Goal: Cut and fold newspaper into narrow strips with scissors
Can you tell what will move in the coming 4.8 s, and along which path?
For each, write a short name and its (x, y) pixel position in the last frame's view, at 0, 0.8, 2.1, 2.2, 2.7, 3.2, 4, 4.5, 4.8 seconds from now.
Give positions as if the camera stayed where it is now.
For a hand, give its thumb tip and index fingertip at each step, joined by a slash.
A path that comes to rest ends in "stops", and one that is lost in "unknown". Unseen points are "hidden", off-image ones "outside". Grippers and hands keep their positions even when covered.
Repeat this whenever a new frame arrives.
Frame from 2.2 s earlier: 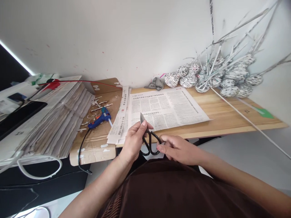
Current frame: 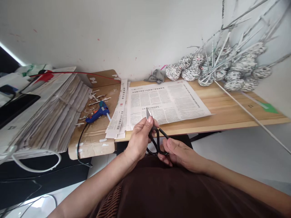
black-handled scissors: (154, 133) (169, 132) (220, 105) stops
printed newspaper sheet: (165, 103) (165, 103) (161, 102) (161, 101) (161, 101) (163, 101) (164, 101) (159, 103) (157, 104)
narrow newspaper strip: hidden hidden (164, 118) (164, 118) (166, 118) (170, 117) (164, 117) (151, 115) (149, 120)
left hand: (152, 115)/(156, 127) (171, 127)/(171, 123) (146, 121)/(142, 122) (144, 120)/(138, 121) (141, 120)/(137, 114) (137, 128)/(144, 122) (132, 122)/(138, 115) (116, 111)/(121, 106) (112, 116)/(116, 107)
right hand: (166, 138)/(168, 152) (171, 139)/(175, 135) (195, 113)/(197, 116) (194, 113)/(197, 116) (198, 112)/(198, 110) (187, 134)/(178, 127) (188, 127)/(185, 114) (182, 133)/(178, 123) (180, 134)/(173, 129)

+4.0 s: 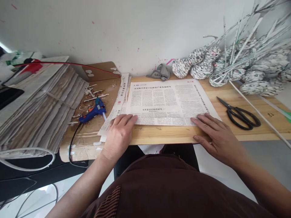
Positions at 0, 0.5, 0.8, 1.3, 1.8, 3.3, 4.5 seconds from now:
black-handled scissors: (236, 112) (236, 112) (236, 112) (236, 112) (236, 112) (234, 112) (233, 160)
printed newspaper sheet: (168, 103) (163, 105) (160, 106) (161, 108) (158, 107) (164, 109) (163, 109)
narrow newspaper strip: (167, 121) (153, 119) (150, 124) (149, 125) (150, 126) (150, 125) (148, 123)
left hand: (131, 125)/(137, 117) (113, 112)/(119, 105) (108, 117)/(114, 106) (141, 136)/(141, 120) (136, 129)/(132, 116) (174, 135)/(169, 123) (172, 133)/(165, 121)
right hand: (194, 135)/(192, 119) (187, 141)/(183, 130) (184, 143)/(177, 136) (188, 144)/(181, 137) (193, 142)/(187, 136) (231, 117)/(242, 114) (225, 167)/(228, 170)

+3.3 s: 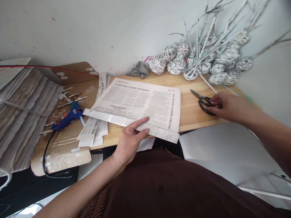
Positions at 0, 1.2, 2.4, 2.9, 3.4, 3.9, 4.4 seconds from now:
black-handled scissors: (205, 102) (198, 142) (196, 142) (192, 140) (188, 140) (183, 138) (176, 135)
left hand: (151, 128)/(148, 118) (149, 127)/(144, 117) (149, 127)/(141, 113) stops
right hand: (203, 106)/(211, 103) (191, 149)/(197, 152) (190, 153)/(198, 153) (183, 147)/(191, 152) (180, 149)/(191, 150) (176, 149)/(186, 149) (169, 146)/(179, 150)

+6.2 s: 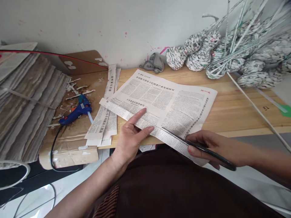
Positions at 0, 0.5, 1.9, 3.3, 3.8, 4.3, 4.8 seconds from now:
black-handled scissors: (196, 146) (196, 146) hidden (187, 142) (184, 142) (182, 142) hidden
printed newspaper sheet: (164, 104) (163, 105) (165, 104) (171, 106) (171, 106) (176, 106) (178, 106)
narrow newspaper strip: (150, 128) (150, 129) (158, 133) (165, 138) (164, 139) (169, 145) (169, 144)
left hand: (154, 127)/(145, 109) (157, 131)/(146, 109) (160, 133)/(148, 109) (154, 128)/(144, 107) (155, 130)/(145, 107) (159, 132)/(148, 109) (161, 132)/(150, 109)

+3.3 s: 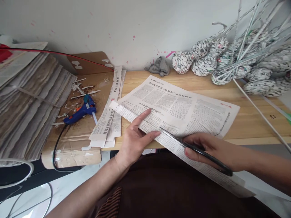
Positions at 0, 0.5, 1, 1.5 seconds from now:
printed newspaper sheet: (177, 110) (177, 111) (183, 111) (185, 111)
narrow newspaper strip: (170, 144) (170, 145) (176, 150) (175, 150)
left hand: (160, 132)/(149, 110) (161, 134)/(150, 111) (165, 137)/(154, 112) (168, 137)/(155, 112)
right hand: (179, 156)/(186, 157) (177, 155)/(181, 160) (173, 153)/(182, 158) unknown

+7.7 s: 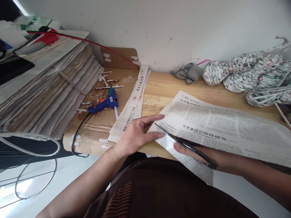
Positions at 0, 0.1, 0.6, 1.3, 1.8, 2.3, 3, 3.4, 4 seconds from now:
black-handled scissors: (184, 144) (183, 143) (181, 139) (216, 150) (290, 167) (278, 159) (260, 146) stops
printed newspaper sheet: (221, 126) (219, 125) (219, 122) (191, 107) stops
narrow newspaper strip: (184, 156) (183, 155) (184, 155) (194, 156) (180, 149) (178, 165) (174, 146) (169, 143) (171, 147)
left hand: (165, 137)/(163, 117) (164, 136)/(162, 116) (164, 135)/(163, 115) (154, 122)/(151, 102) (143, 120)/(136, 103) (143, 125)/(138, 119) (136, 117)/(130, 114) (130, 117)/(126, 114) (151, 139)/(150, 131)
right hand: (172, 146)/(165, 138) (170, 146)/(162, 133) (169, 141)/(159, 131) (199, 148)/(207, 153) (266, 160)/(288, 176) unknown

